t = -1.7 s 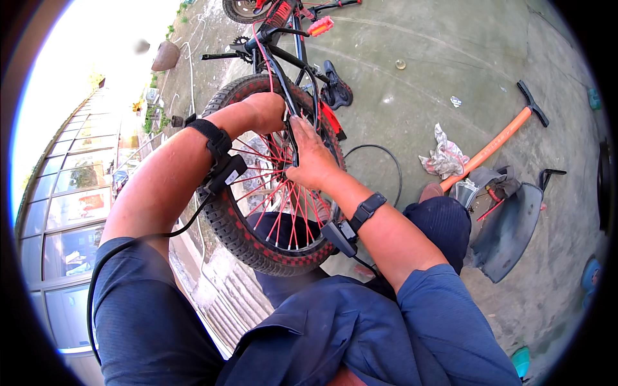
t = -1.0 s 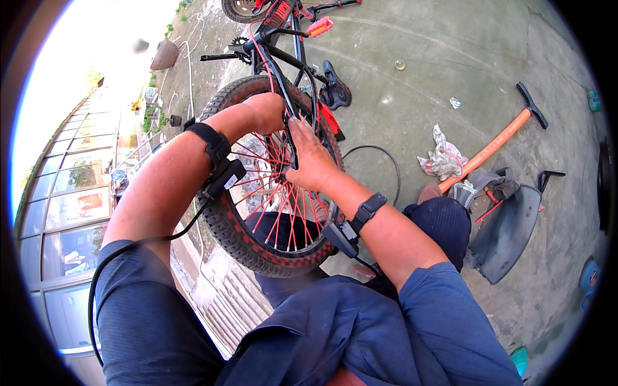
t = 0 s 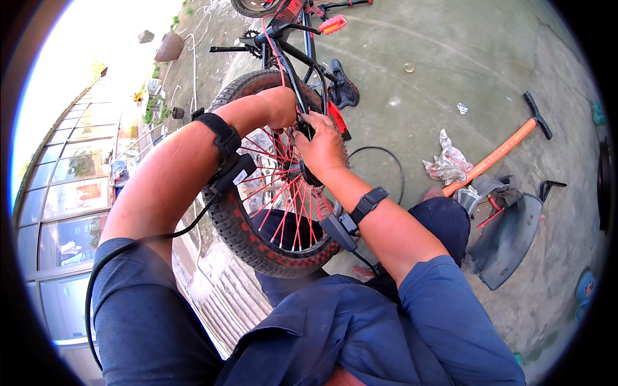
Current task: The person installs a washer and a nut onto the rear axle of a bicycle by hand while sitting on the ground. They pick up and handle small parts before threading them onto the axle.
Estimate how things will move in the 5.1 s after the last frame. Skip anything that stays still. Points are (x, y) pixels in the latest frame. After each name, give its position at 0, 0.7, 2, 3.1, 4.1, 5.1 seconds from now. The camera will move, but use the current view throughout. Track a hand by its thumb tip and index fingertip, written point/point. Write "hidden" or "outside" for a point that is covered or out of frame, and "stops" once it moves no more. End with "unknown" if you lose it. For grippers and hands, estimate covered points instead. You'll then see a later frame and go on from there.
bicycle rear wheel with red spokes: (282, 174) (282, 174) (292, 171) (296, 168) (303, 165) (351, 156)
left hand: (286, 125)/(281, 122) (292, 121)/(285, 120) (313, 224)/(327, 222) (319, 243)/(331, 227) (321, 233)/(333, 220) (334, 235)/(335, 229)
right hand: (299, 134)/(306, 116) (298, 128)/(310, 117) (312, 123)/(323, 113) (308, 123)/(318, 115) (304, 120)/(304, 108) (320, 122)/(322, 110)

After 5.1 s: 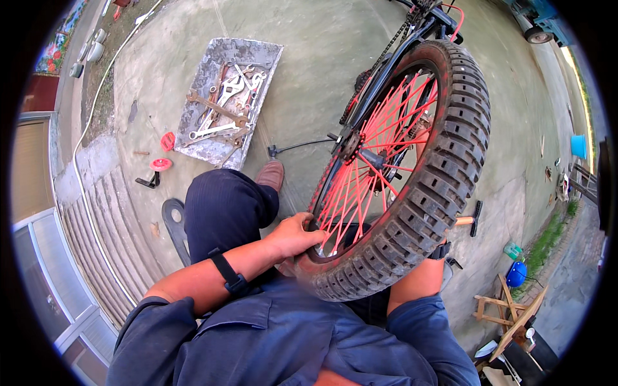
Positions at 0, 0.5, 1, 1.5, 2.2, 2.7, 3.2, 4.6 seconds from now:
small metal bolt: hidden hidden hidden hidden (359, 121) (393, 109) (385, 103) (397, 107)
left hand: (325, 234)/(309, 218) (361, 90)/(361, 80) (240, 294)/(269, 300) (229, 317)/(239, 315) (352, 122)/(356, 118) (387, 108)/(390, 105) (380, 103)/(385, 101) (391, 108)/(395, 105)
right hand: (420, 139)/(424, 128) (430, 131)/(434, 123) (430, 134)/(434, 128) (427, 137)/(430, 132) (430, 138)/(431, 134) (429, 141)/(434, 131) (427, 137)/(432, 128) (422, 132)/(426, 123)

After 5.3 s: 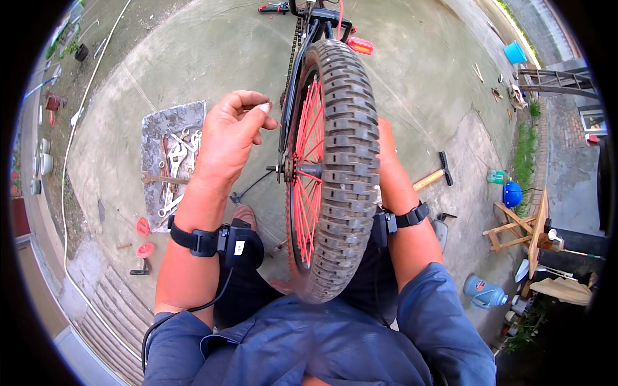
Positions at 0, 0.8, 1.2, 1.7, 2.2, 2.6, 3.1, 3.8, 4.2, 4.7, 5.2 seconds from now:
left hand: (265, 105)/(266, 99) (497, 381)/(481, 381) (351, 161)/(341, 134) (292, 138)/(299, 125) (305, 134)/(305, 117) (320, 115)/(319, 111) (313, 117)/(320, 111) (307, 117)/(311, 112) (315, 118)/(313, 111) (333, 125)/(324, 108) (325, 132)/(317, 110)

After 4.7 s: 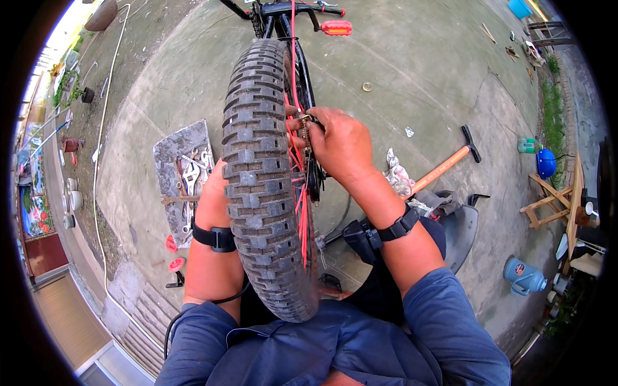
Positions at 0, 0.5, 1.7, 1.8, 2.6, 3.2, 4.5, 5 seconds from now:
left hand: (292, 131)/(289, 110) (292, 137)/(287, 113) (290, 133)/(287, 108) (290, 133)/(288, 108) (295, 129)/(292, 108) (294, 125)/(292, 109) (298, 123)/(289, 107) (297, 118)/(291, 107)

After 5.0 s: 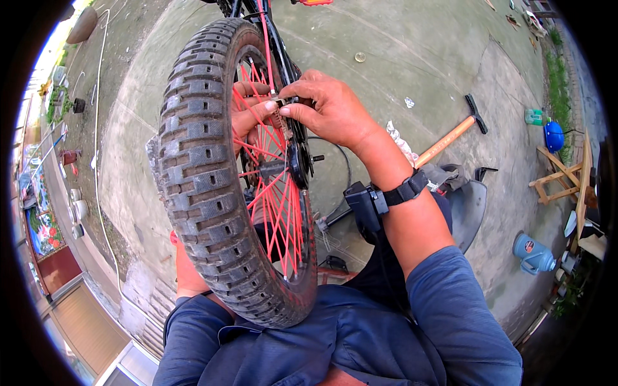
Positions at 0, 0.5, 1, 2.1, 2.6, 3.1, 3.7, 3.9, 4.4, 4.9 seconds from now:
left hand: (273, 100)/(267, 88) (274, 100)/(267, 92) (271, 99)/(266, 91) (275, 100)/(268, 91) (274, 100)/(266, 90) (279, 96)/(272, 88) (281, 94)/(275, 87) (281, 95)/(276, 88) (283, 95)/(275, 88) (267, 107)/(279, 94)
right hand: (285, 112)/(283, 97) (293, 100)/(284, 93) (295, 97)/(287, 93) (292, 107)/(290, 93) (303, 96)/(298, 97) (303, 96)/(302, 100) (301, 95)/(303, 102) (301, 94)/(305, 103) (304, 93)/(304, 99) outside

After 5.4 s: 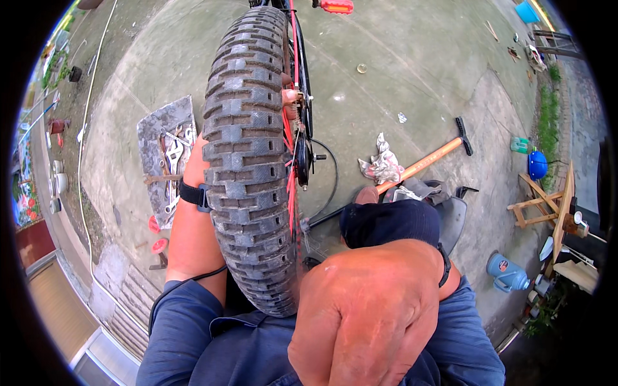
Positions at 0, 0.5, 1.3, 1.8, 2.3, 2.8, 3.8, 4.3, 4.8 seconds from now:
small metal nut: hidden (324, 78) (299, 85) (299, 84) (299, 83) (298, 83) stops
left hand: (289, 97)/(291, 88) (279, 100)/(287, 89) (271, 105)/(276, 93) (286, 95)/(287, 88) (296, 94)/(294, 88) (300, 93)/(298, 90) (296, 102)/(299, 92) (290, 104)/(294, 90) (286, 101)/(290, 85)
right hand: outside (323, 81)/(322, 81) (299, 85)/(301, 88) (299, 88)/(302, 90) (297, 89)/(305, 94) (299, 91)/(305, 93) (297, 91)/(305, 92) (290, 92)/(302, 92) (290, 92)/(305, 93)

